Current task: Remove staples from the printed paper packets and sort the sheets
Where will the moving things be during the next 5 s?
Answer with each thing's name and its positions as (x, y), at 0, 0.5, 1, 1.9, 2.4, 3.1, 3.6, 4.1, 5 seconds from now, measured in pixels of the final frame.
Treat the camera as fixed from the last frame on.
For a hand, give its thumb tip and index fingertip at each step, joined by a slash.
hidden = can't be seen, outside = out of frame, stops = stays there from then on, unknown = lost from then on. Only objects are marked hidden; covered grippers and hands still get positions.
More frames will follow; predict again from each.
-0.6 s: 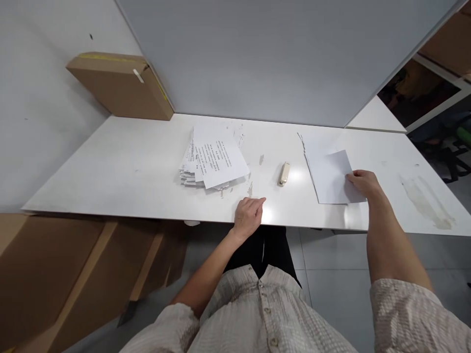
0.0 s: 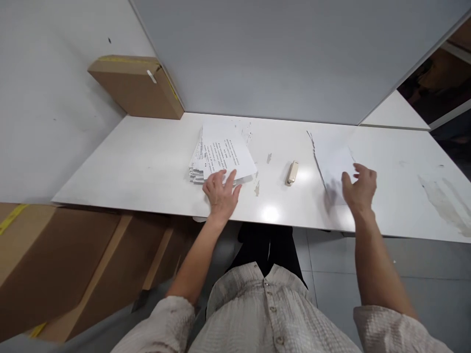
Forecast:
paper packet with dense printed text: (229, 157) (228, 161) (258, 198) (275, 210) (264, 223) (276, 239) (290, 214) (292, 188) (291, 202)
left hand: (240, 185)/(238, 174) (231, 182)/(233, 182) (247, 209)/(247, 197) (223, 174)/(222, 178) (232, 219)/(232, 209) (273, 271)/(285, 267) (261, 202)/(261, 182) (263, 186)/(267, 185) (266, 185)/(268, 186)

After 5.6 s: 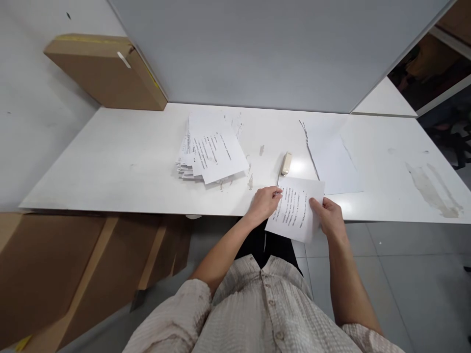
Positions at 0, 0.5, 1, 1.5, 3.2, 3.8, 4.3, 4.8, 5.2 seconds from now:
paper packet with dense printed text: (294, 208) (295, 211) (295, 209) (295, 209) (333, 167) stops
paper packet with short printed lines: (220, 154) (220, 154) (220, 154) (220, 154) (220, 154) (239, 181) (259, 209) (256, 214) (260, 209)
left hand: (280, 194)/(283, 192) (282, 192)/(285, 191) (281, 192)/(284, 191) (281, 192)/(284, 190) (227, 183)/(224, 171) (234, 209)/(243, 207) (219, 191)/(234, 189) (204, 191)/(212, 189) (241, 193)/(242, 188)
right hand: (311, 199)/(310, 202) (317, 181)/(323, 178) (277, 150)/(278, 147) (276, 156)/(277, 151) (344, 159)/(350, 153) (259, 184)/(262, 188) (279, 208)/(281, 214) (294, 209)/(290, 208) (287, 213)/(279, 215)

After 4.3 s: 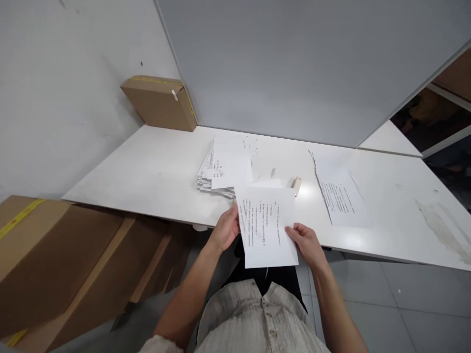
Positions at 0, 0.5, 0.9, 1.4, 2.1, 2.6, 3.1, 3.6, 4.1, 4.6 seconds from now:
paper packet with short printed lines: (269, 227) (265, 231) (269, 226) (302, 211) (299, 212) (305, 209) (301, 241) (303, 236) stops
left hand: (235, 204)/(247, 205) (223, 202)/(229, 201) (254, 209)/(255, 204) (274, 209)/(274, 199) (273, 202)/(276, 198) (275, 202)/(279, 206) (286, 217)/(287, 210) (289, 211)/(293, 210) stops
right hand: (288, 227)/(289, 234) (302, 231)/(298, 229) (296, 233)/(287, 235) (316, 224)/(313, 214) (321, 215)/(318, 213) (322, 218)/(319, 211) (316, 226)/(314, 225) (320, 223)/(323, 225) (297, 169)/(297, 167) (286, 177)/(285, 175)

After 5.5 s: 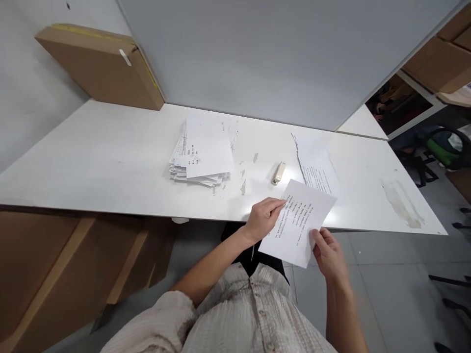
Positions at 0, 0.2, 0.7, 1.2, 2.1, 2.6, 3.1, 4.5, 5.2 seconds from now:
paper packet with short printed lines: (297, 223) (325, 199) (327, 183) (322, 182) stops
paper packet with bold printed paragraphs: (209, 153) (209, 153) (209, 153) (209, 153) (258, 212) (259, 215) (252, 212) (280, 190) (281, 226)
left hand: (283, 207)/(289, 203) (280, 207)/(284, 199) (255, 202)/(262, 196) (223, 180)/(220, 170) (222, 189)/(223, 180) (204, 168)/(209, 172) (223, 201)/(229, 197) (255, 190)/(260, 193) (267, 208)/(267, 198)
right hand: (315, 229)/(311, 226) (337, 205)/(338, 207) (337, 182)/(339, 183) (332, 180)/(339, 172) (271, 206)/(268, 207) (270, 206)/(267, 205) (271, 207)/(265, 210) (290, 193)/(289, 185) (295, 214)/(292, 211)

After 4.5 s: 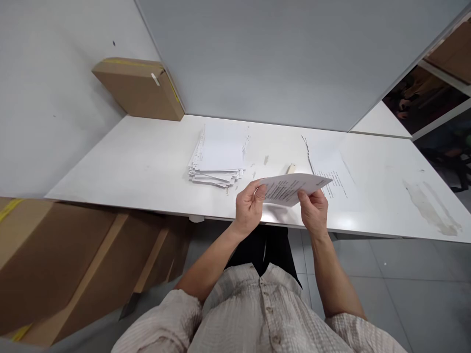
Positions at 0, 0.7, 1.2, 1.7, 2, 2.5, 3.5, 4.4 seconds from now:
paper packet with bold printed paragraphs: (289, 189) (291, 224) (296, 217) (296, 218) (295, 217) (295, 215) (291, 218) (346, 188)
left hand: (264, 187)/(269, 191) (277, 207)/(277, 197) (284, 200)/(286, 198) (283, 200)/(285, 199) (285, 199)/(287, 197) (284, 198)/(286, 197) (282, 203)/(284, 201) (264, 207)/(270, 202)
right hand: (299, 192)/(298, 184) (305, 213)/(303, 211) (311, 211)/(310, 210) (309, 210)/(310, 211) (315, 205)/(323, 207) (281, 154)/(283, 154) (310, 156)/(306, 154) (356, 183)/(357, 184)

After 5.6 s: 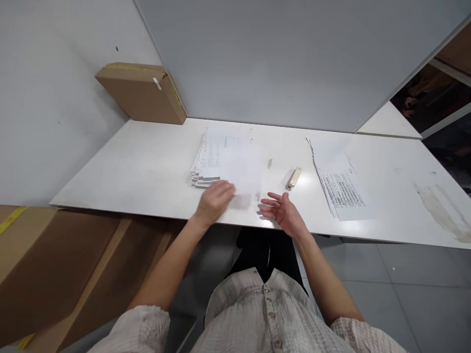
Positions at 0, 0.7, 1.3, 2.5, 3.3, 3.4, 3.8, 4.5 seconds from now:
paper packet with faint print: (240, 171) (267, 210) (270, 211) (291, 201) (290, 229) (292, 237) (299, 228) (298, 225)
left hand: (234, 195)/(238, 194) (219, 176)/(225, 179) (252, 237)/(262, 236) (264, 194)/(269, 183) (275, 202)/(269, 188) (278, 212)/(274, 196) (286, 205)/(290, 205) (287, 201)/(290, 202)
right hand: (281, 193)/(268, 195) (276, 208)/(273, 210) (287, 216)/(279, 217) (300, 204)/(298, 197) (301, 220)/(297, 216) (302, 226)/(299, 224) (310, 220)/(308, 219) (329, 197)/(331, 196)

